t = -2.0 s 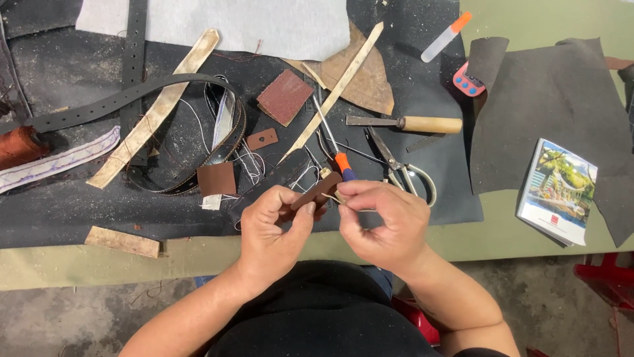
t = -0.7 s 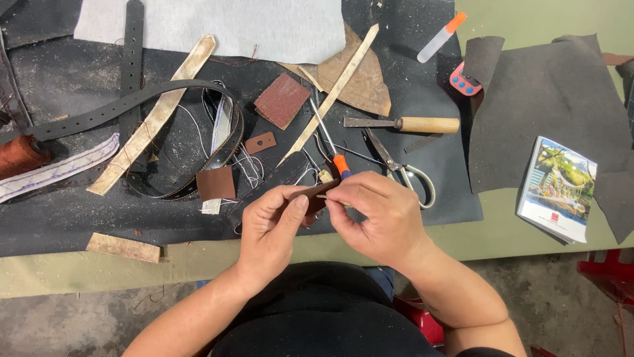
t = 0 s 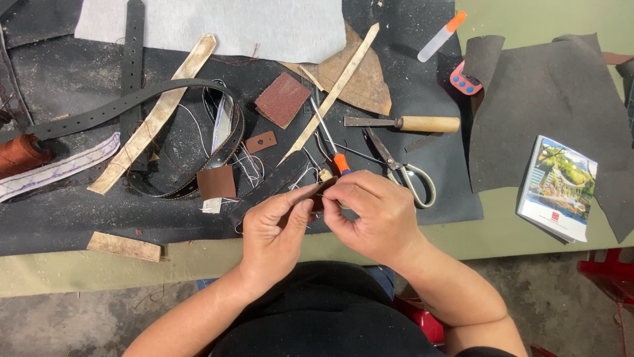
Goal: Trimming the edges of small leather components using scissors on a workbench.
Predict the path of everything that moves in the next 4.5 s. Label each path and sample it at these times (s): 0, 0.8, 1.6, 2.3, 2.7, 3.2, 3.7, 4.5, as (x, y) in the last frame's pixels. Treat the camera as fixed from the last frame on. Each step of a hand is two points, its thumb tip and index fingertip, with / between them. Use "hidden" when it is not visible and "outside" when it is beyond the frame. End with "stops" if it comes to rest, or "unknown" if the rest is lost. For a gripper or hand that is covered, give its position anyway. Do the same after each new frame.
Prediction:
small brown leather piece: (317, 191) (319, 200) (346, 208) (343, 219) (343, 226) (347, 221) (344, 235) (335, 214)
left hand: (308, 200)/(317, 187) (319, 209)/(326, 190) (349, 253)/(351, 220) (336, 222)/(337, 204) (335, 226)/(337, 222) (343, 233)/(340, 217) (336, 226)/(333, 222) (325, 218)/(324, 215)
right hand: (329, 191)/(327, 198) (335, 195)/(329, 204) (353, 220)/(349, 207) (348, 214)/(349, 213) (348, 223)/(348, 219) (352, 220)/(349, 221) (349, 223)/(343, 223) (348, 223)/(347, 214)

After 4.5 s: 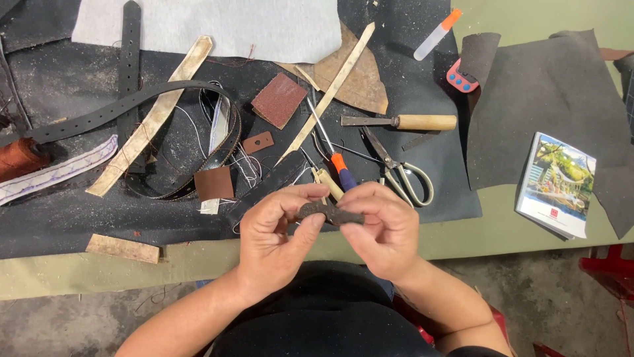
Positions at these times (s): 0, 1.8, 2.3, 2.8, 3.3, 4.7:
small brown leather piece: (330, 213) hidden hidden (375, 249) (342, 200) (334, 175)
thin pale wooden stick: (324, 201) hidden hidden (360, 213) (357, 186) (354, 209)

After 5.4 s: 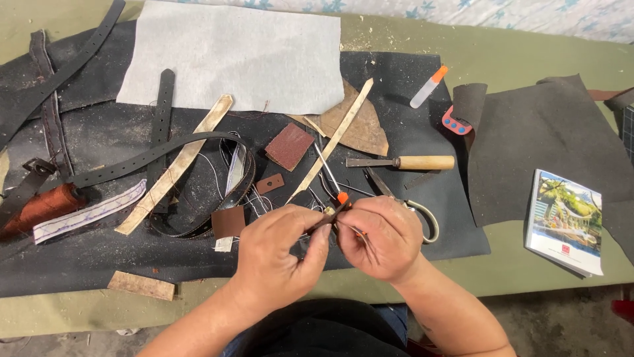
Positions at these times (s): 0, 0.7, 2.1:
small brown leather piece: (330, 217) (348, 231) (340, 236)
left hand: (326, 227)/(326, 223) (335, 245)/(340, 237) (329, 227)/(331, 221)
right hand: (345, 221)/(345, 215) (353, 228)/(352, 233) (351, 226)/(348, 212)

